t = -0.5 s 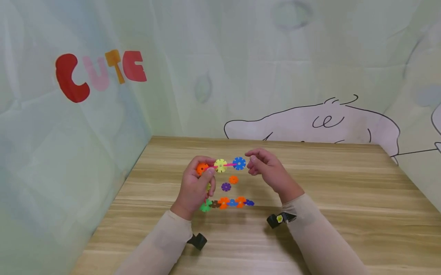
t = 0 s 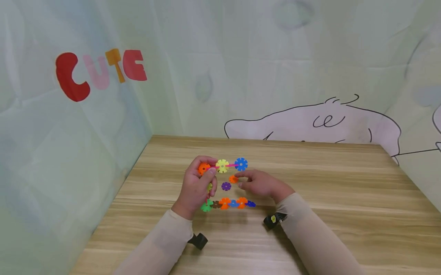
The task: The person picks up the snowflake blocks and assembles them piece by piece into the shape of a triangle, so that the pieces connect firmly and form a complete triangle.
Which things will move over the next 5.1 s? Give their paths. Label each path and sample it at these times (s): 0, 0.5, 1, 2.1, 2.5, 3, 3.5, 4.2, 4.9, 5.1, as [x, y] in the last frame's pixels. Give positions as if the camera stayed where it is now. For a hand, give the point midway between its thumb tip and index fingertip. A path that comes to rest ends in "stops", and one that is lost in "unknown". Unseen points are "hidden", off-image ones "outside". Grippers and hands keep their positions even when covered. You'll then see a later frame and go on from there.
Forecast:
orange snowflake block: [234, 180] [239, 186] [243, 191] [252, 164] stops
purple snowflake block: [226, 186] [226, 186] [226, 186] [226, 186] [226, 186] [226, 186] [226, 186] [226, 186] [231, 188] [239, 188]
right hand: [228, 180] [233, 188] [235, 193] [242, 164] [242, 165] [241, 167] [241, 168] [231, 178] [229, 190] [235, 189]

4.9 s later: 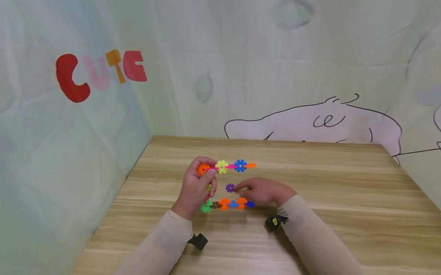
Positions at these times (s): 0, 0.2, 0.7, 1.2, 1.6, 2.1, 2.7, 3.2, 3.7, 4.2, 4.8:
multicolored snowflake block assembly: [222, 167] [222, 167] [222, 167] [220, 167] [219, 166] [217, 165] [218, 165] [218, 165] [205, 156] [216, 160] [222, 162]
orange snowflake block: [251, 166] [251, 166] [251, 166] [250, 166] [247, 164] [246, 161] [246, 162] [246, 161] [231, 145] [243, 152] [248, 151]
purple snowflake block: [231, 188] [238, 188] [245, 194] [249, 195] [250, 173] [258, 160] [256, 160] [255, 160] [239, 141] [253, 150] [257, 147]
left hand: [208, 166] [208, 166] [208, 166] [207, 166] [205, 164] [203, 163] [204, 164] [204, 164] [192, 158] [202, 160] [209, 163]
right hand: [229, 191] [235, 189] [236, 195] [241, 195] [240, 173] [247, 160] [245, 159] [244, 160] [237, 177] [241, 163] [245, 151]

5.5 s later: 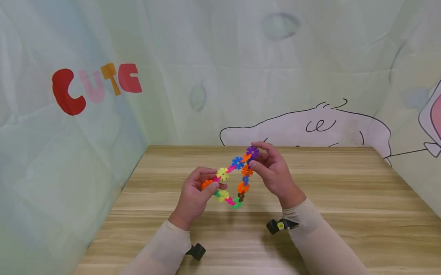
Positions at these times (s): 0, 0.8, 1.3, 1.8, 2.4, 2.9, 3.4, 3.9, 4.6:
multicolored snowflake block assembly: [223, 174] [222, 173] [214, 168] [207, 163] [212, 165] [214, 166] [213, 165] [218, 167] [233, 194]
orange snowflake block: [247, 158] [245, 156] [234, 149] [223, 141] [228, 143] [228, 143] [223, 142] [227, 145] [241, 178]
purple snowflake block: [253, 153] [251, 152] [240, 143] [228, 134] [233, 137] [233, 136] [228, 135] [231, 140] [243, 175]
left hand: [210, 177] [212, 172] [205, 167] [197, 164] [202, 167] [203, 167] [202, 167] [208, 177] [224, 201]
right hand: [242, 154] [242, 151] [234, 159] [226, 173] [229, 173] [230, 173] [231, 178] [235, 177] [248, 202]

